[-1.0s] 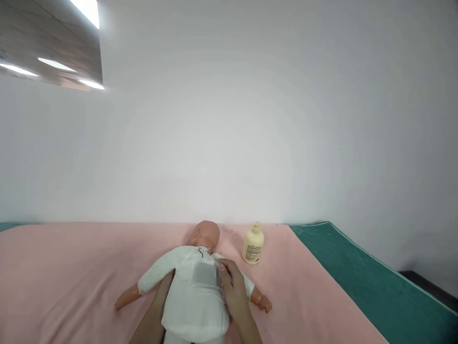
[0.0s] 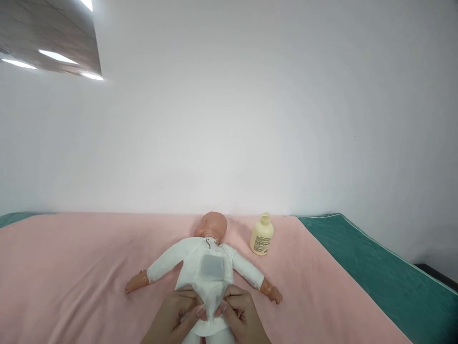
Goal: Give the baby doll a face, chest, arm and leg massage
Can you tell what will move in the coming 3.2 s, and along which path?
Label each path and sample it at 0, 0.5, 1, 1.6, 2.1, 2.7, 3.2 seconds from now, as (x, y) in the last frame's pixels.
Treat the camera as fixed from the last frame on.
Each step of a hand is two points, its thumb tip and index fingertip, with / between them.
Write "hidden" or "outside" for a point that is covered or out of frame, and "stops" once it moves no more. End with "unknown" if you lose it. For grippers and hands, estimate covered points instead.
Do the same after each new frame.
baby doll with white cloth body: (208, 277) (208, 276) (207, 277) (207, 277) (207, 278) (207, 267) (206, 269)
left hand: (204, 305)/(204, 324) (199, 292)/(202, 310) (203, 290)/(204, 306) (203, 287)/(207, 295) (199, 283)/(206, 286) (205, 252)/(206, 260) (204, 255)/(208, 256)
right hand: (219, 300)/(212, 318) (222, 291)/(216, 307) (218, 289)/(212, 306) (223, 282)/(216, 296) (224, 279)/(216, 287) (219, 243)/(215, 257) (218, 249)/(212, 259)

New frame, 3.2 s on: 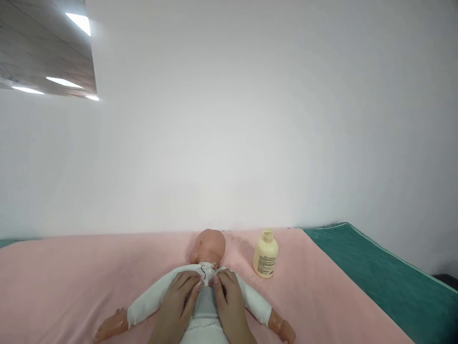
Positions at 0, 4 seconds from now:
right hand: (215, 275)/(210, 287) (212, 314)/(208, 327)

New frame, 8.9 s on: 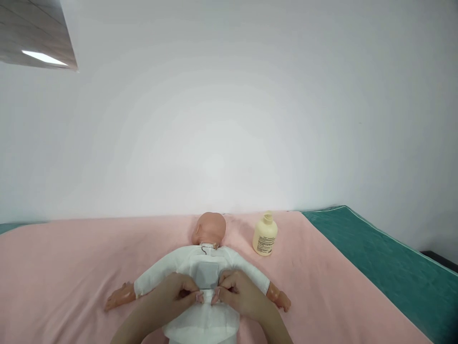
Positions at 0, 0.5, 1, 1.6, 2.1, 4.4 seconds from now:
left hand: (200, 288)/(190, 305) (198, 280)/(193, 295) (200, 265)/(205, 265) (200, 267)/(204, 257) (201, 266)/(204, 257) (193, 333)/(201, 326)
right hand: (216, 289)/(210, 304) (214, 279)/(214, 297) (213, 266)/(208, 264) (213, 267)/(208, 259) (211, 267)/(206, 260) (208, 312)/(215, 325)

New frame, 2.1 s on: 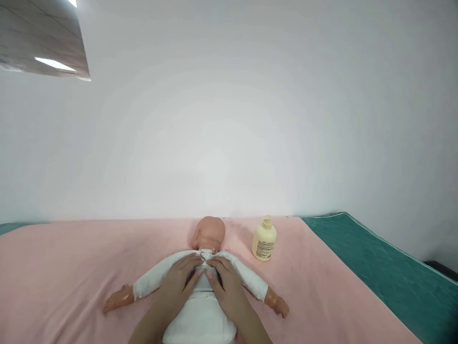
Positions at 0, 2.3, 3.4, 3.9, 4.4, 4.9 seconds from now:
left hand: (200, 269)/(203, 260) (191, 334)/(198, 328) (192, 309)/(201, 306) (197, 294)/(200, 300) (200, 265)/(204, 264) (197, 265)/(205, 261)
right hand: (209, 269)/(205, 262) (206, 314)/(213, 328) (214, 296)/(208, 311) (213, 285)/(210, 302) (219, 254)/(212, 266) (214, 259)/(209, 271)

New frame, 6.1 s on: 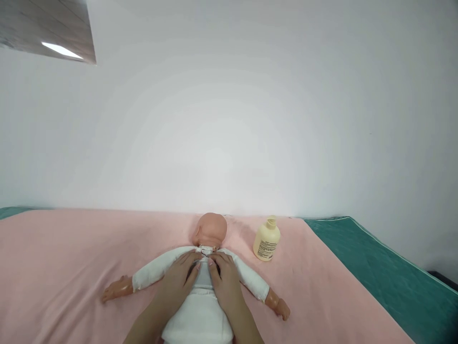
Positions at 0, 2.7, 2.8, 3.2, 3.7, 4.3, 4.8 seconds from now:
left hand: (199, 263)/(205, 259) (189, 316)/(196, 312) unknown
right hand: (212, 257)/(205, 259) (217, 307)/(201, 319) (218, 300)/(205, 310) (217, 294)/(207, 305) (217, 286)/(210, 299) (212, 261)/(208, 267) (213, 262)/(207, 259)

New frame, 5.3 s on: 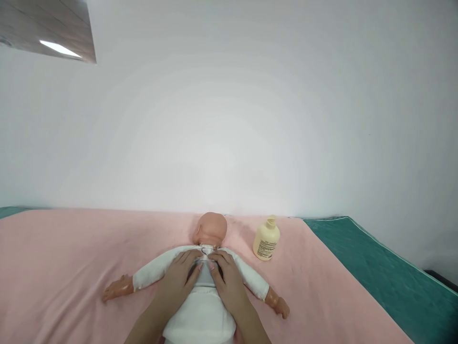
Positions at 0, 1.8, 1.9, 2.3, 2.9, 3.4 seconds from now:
right hand: (212, 261)/(207, 258) (212, 333)/(196, 342) (212, 331)/(197, 340) (217, 312)/(203, 322) (218, 301)/(209, 310) (221, 289)/(212, 300)

